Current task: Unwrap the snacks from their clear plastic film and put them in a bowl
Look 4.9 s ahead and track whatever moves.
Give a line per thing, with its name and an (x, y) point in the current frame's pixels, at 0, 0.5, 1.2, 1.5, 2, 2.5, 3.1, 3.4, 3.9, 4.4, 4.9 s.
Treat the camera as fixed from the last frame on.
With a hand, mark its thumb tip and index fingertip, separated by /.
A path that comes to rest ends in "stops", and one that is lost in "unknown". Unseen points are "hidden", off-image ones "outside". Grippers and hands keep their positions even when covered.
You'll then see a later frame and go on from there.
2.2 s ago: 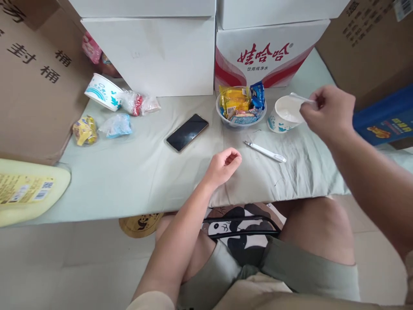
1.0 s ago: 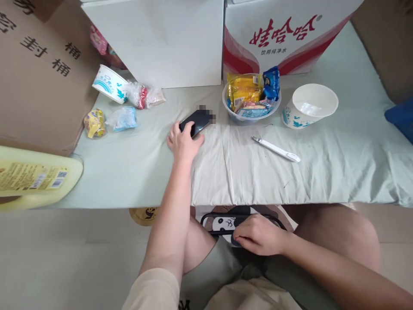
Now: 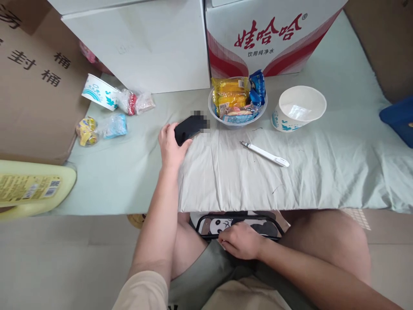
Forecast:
beige snack packet: (145, 102) (145, 102) (145, 101) (141, 101) (136, 89) (216, 161) (233, 158) (231, 158) (249, 157) (229, 154) (241, 161)
clear plastic film sheet: (145, 102) (145, 102) (145, 101) (141, 101) (136, 87) (216, 161) (233, 156) (231, 157) (249, 156) (231, 154) (241, 159)
red and white film-wrapped snack: (128, 102) (128, 102) (132, 99) hidden hidden hidden (191, 153) stops
left hand: (189, 141)/(178, 123) (163, 143)/(153, 133) (154, 112)/(138, 96) (146, 106)/(141, 100) (137, 105)/(138, 95) (206, 168)/(215, 158) (223, 154)/(224, 149) (222, 151)/(223, 147) (246, 177)/(242, 147) (231, 158)/(233, 161) (243, 175)/(239, 158)
right hand: (224, 244)/(224, 246) (224, 248)/(224, 247) (229, 239)/(226, 239) (229, 238)/(225, 238) (228, 241)/(224, 238) (228, 244)/(225, 240) (257, 196)/(252, 198) (232, 171)/(237, 152) (247, 164)/(251, 155) (257, 159)/(257, 152) (245, 168)/(251, 158)

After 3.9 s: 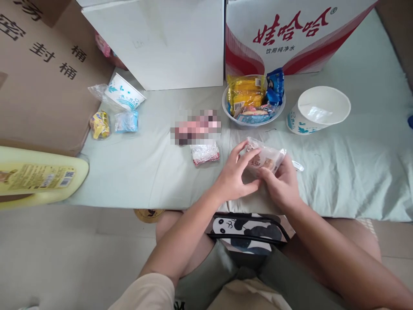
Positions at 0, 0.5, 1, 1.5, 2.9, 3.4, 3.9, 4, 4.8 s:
beige snack packet: (263, 158) (243, 154) (255, 162) (253, 164) (243, 151) (244, 154) (251, 162) (254, 165) (252, 160)
clear plastic film sheet: (263, 158) (244, 154) (255, 160) (254, 164) (245, 151) (246, 155) (252, 163) (255, 165) (254, 159)
white utility knife: (294, 164) (294, 164) (294, 164) (294, 164) (263, 161) (288, 145) (292, 153) stops
left hand: (259, 178)/(256, 148) (246, 159)/(245, 162) (258, 176)/(252, 159) (255, 170)/(244, 157) (236, 160)/(231, 143) (239, 162)/(234, 146) (241, 161)/(240, 156) (238, 158)/(239, 157) (217, 153)/(220, 146)
right hand: (261, 166)/(265, 156) (273, 161)/(272, 154) (258, 169)/(264, 159) (252, 173)/(259, 151) (269, 164)/(259, 161) (297, 154)/(293, 151) (264, 172)/(261, 152) (267, 172)/(262, 151) (290, 162)/(286, 160)

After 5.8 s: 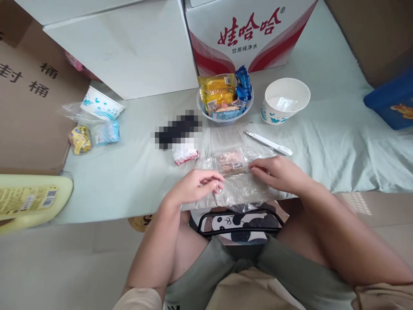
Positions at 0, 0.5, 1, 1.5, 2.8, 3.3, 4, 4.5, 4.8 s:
beige snack packet: (232, 162) (233, 164) (251, 155) (263, 88) (230, 81) stops
clear plastic film sheet: (234, 179) (230, 184) (223, 181) (231, 177) (231, 174) (228, 173) (239, 169) (234, 173) (239, 172)
left hand: (217, 181)/(221, 183) (217, 161)/(216, 168) (205, 149)/(207, 156) (216, 157)/(216, 165) (214, 159)/(214, 167) (215, 157)/(206, 143) (226, 170)/(228, 161) (213, 172)/(217, 162) (205, 162)/(210, 164)
right hand: (253, 169)/(249, 172) (240, 173)/(234, 170) (248, 159)/(245, 151) (263, 81)/(263, 83) (256, 100)/(254, 98) (246, 166)/(238, 158) (265, 162)/(254, 159) (260, 166)/(258, 167) (274, 165)/(276, 169)

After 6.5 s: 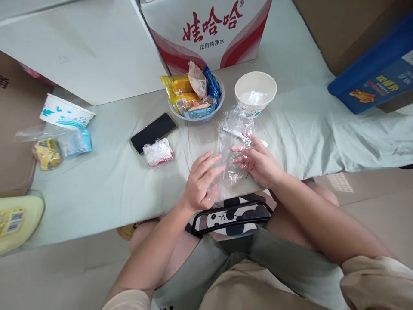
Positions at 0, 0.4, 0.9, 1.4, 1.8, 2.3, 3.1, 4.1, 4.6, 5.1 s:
clear plastic film sheet: (232, 151) (231, 165) (224, 157) (220, 168) (218, 175) (215, 166) (220, 158) (224, 167) (251, 95) (253, 104)
left hand: (216, 185)/(227, 167) (233, 193)/(245, 184) (212, 167)/(225, 161) (201, 173)/(204, 173) (207, 167)/(204, 165) (209, 166)/(201, 147) (200, 160)/(194, 151) (215, 165)/(215, 167) (207, 168)/(211, 172) (208, 170)/(211, 173)
right hand: (238, 149)/(240, 135) (229, 161)/(228, 145) (235, 158)/(231, 148) (241, 169)/(236, 173) (230, 162)/(233, 157) (227, 165)/(228, 160) (234, 157)/(241, 140) (227, 169)/(231, 160) (251, 85)/(255, 88) (237, 82)/(241, 85)

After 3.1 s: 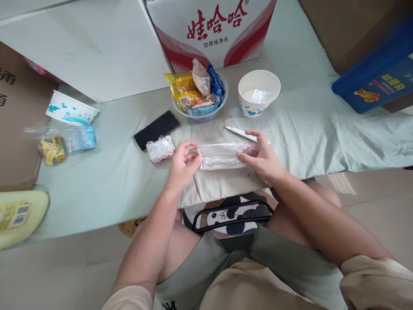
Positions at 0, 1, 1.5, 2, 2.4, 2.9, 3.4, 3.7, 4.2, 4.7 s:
beige snack packet: (201, 78) (201, 78) (201, 78) (201, 78) (201, 78) (215, 91) (359, 103) (343, 40) stops
clear plastic film sheet: (223, 156) (226, 164) (254, 93) (256, 102) (256, 98) stops
clear bowl of snacks: (199, 94) (199, 94) (199, 94) (199, 94) (198, 97) (207, 117) (347, 124) outside stops
left hand: (203, 157)/(196, 148) (218, 162)/(218, 164) (209, 165)/(214, 169) (210, 167)/(214, 170) (210, 169)/(212, 173) (194, 159)/(197, 164) (226, 170)/(221, 182) (310, 144)/(302, 147) (300, 152)/(301, 134) (265, 144)/(267, 144)
right hand: (236, 155)/(243, 138) (229, 166)/(234, 157) (254, 83)/(258, 86) (241, 80)/(244, 84) (211, 112)/(212, 117) (231, 133)/(244, 142) (347, 145)/(363, 155) (328, 101)/(319, 104) unknown

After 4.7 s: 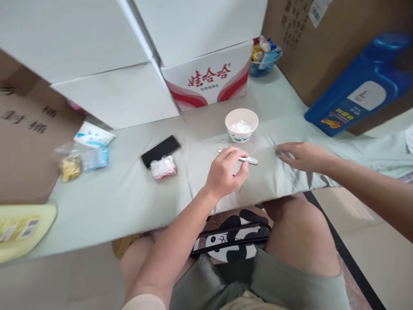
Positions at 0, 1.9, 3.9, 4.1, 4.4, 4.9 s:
pink translucent bowl: hidden (81, 126) hidden hidden (197, 132) (212, 121)
bunch of assorted film-wrapped snacks: hidden (61, 118) (108, 141) stops
left hand: (244, 162)/(247, 162) (100, 176)/(100, 196) (115, 174)/(112, 189) (117, 173)/(113, 187) (129, 169)/(123, 184) (144, 170)/(135, 184)
right hand: (277, 156)/(271, 149) (74, 127)/(77, 133) unknown

